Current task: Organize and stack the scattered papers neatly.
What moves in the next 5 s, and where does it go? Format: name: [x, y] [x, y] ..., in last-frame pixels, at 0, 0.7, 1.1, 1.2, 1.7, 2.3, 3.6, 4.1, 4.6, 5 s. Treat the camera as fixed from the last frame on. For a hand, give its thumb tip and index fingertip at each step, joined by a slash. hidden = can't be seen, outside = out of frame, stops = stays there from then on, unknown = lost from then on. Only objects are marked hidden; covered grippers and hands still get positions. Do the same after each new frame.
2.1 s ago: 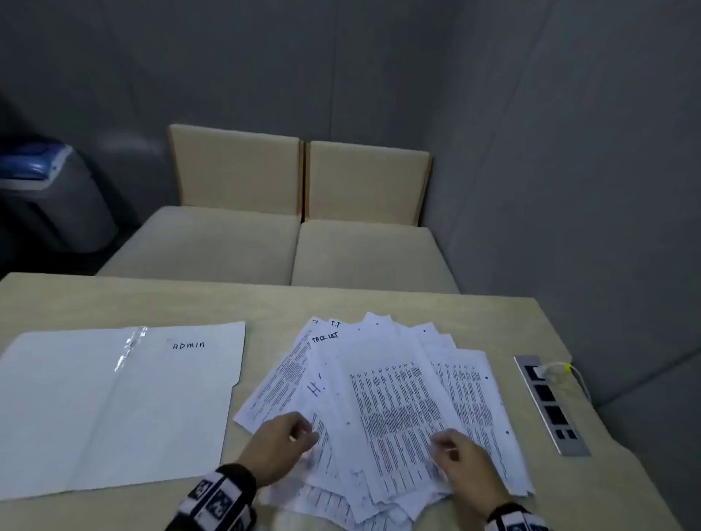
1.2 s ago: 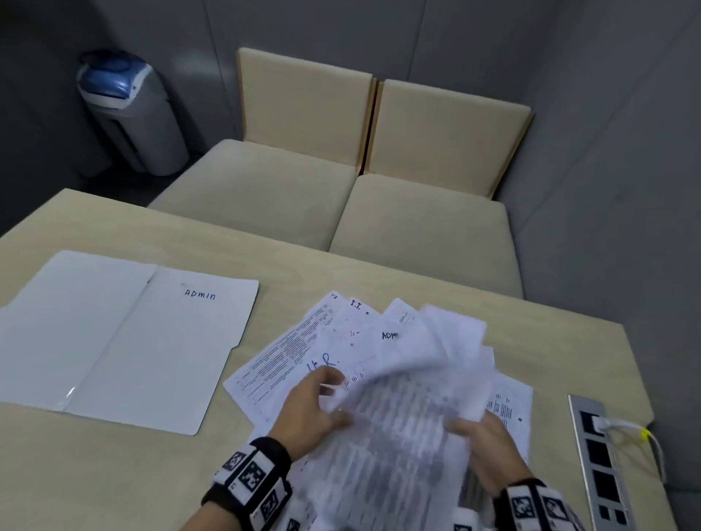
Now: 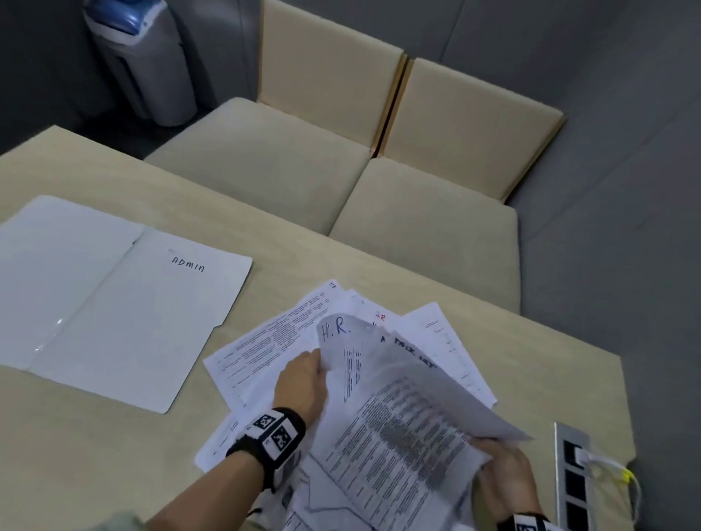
stack of printed papers: [400, 432] [392, 441] [386, 437] [388, 438] [400, 450] [404, 448] [469, 353] [406, 348] [408, 357] [420, 355]
left hand: [320, 365]/[320, 374] [337, 364]/[316, 340] [367, 382]/[339, 380] [369, 398]/[349, 386] [322, 392]/[331, 358] [321, 427]/[316, 420] [398, 346]/[365, 286] [370, 337]/[325, 272] [385, 349]/[367, 284] [388, 338]/[353, 261]
right hand: [467, 439]/[464, 438] [451, 448]/[455, 438] [441, 451]/[441, 445] [437, 450]/[444, 453] [459, 454]/[458, 429] [441, 451]/[451, 457] [470, 407]/[490, 364] [432, 392]/[436, 377] [423, 376]/[441, 346] [442, 371]/[453, 361]

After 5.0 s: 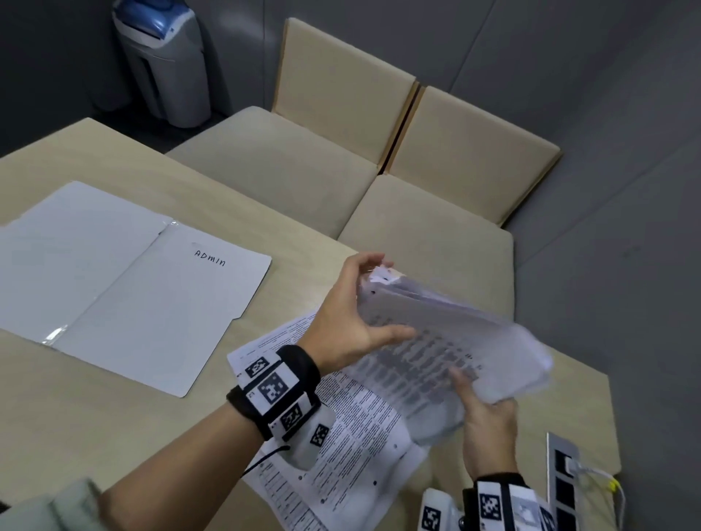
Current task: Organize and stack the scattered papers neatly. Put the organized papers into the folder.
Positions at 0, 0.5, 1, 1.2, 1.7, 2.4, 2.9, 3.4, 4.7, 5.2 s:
stack of printed papers: [438, 350] [382, 437] [370, 422] [361, 425] [360, 413] [422, 374] [466, 384] [423, 358] [393, 318] [392, 325]
printed sheet marked H.R.: [274, 345] [274, 345] [274, 345] [318, 338] [332, 331] [316, 298] [333, 214] [386, 364] [377, 325] [371, 345]
left hand: [414, 330]/[383, 261] [342, 380]/[317, 353] [337, 382]/[342, 353] [320, 348]/[294, 311] [338, 387]/[343, 370] [350, 322]/[333, 305] [276, 226]/[294, 214] [363, 318]/[361, 295] [361, 224]/[341, 228] [356, 277]/[348, 284]
right hand: [454, 368]/[464, 360] [420, 438]/[426, 439] [403, 444]/[407, 435] [406, 439]/[410, 432] [402, 417]/[392, 408] [459, 389]/[462, 369] [483, 375]/[487, 357] [489, 345]/[460, 325] [436, 336]/[438, 321] [491, 334]/[571, 302]

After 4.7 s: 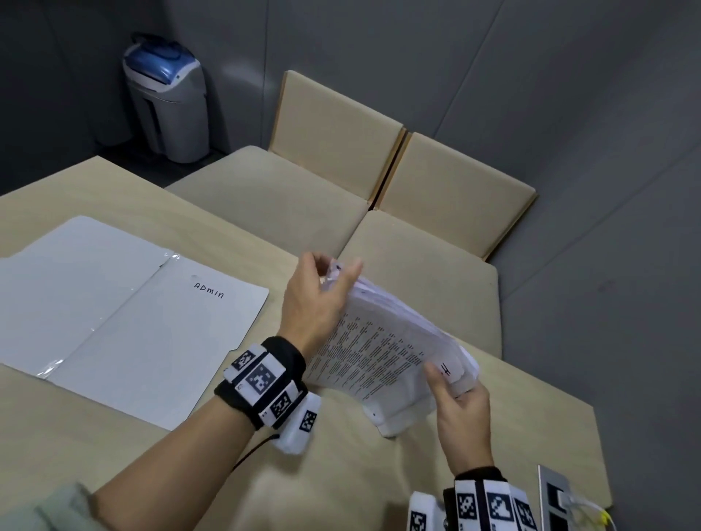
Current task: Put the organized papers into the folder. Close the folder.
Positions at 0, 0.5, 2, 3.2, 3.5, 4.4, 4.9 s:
stack of printed papers: [389, 348] [388, 356] [367, 347] [401, 354] [368, 343] [192, 329] [185, 342]
white folder labeled Admin: [115, 317] [115, 317] [115, 317] [115, 317] [115, 317] [111, 314] [61, 302]
printed sheet marked H.R.: [383, 353] [377, 367] [363, 351] [399, 358] [369, 342] [185, 324] [178, 338]
left hand: [360, 262]/[341, 264] [355, 310]/[347, 317] [333, 313]/[329, 297] [355, 361]/[321, 352] [318, 340]/[318, 345] [1, 298]/outside outside
right hand: [429, 366]/[431, 351] [480, 364]/[549, 333] [424, 377]/[431, 352] [382, 403]/[387, 399] [389, 383]/[383, 371] [218, 353]/[223, 344] [209, 363]/[219, 356]

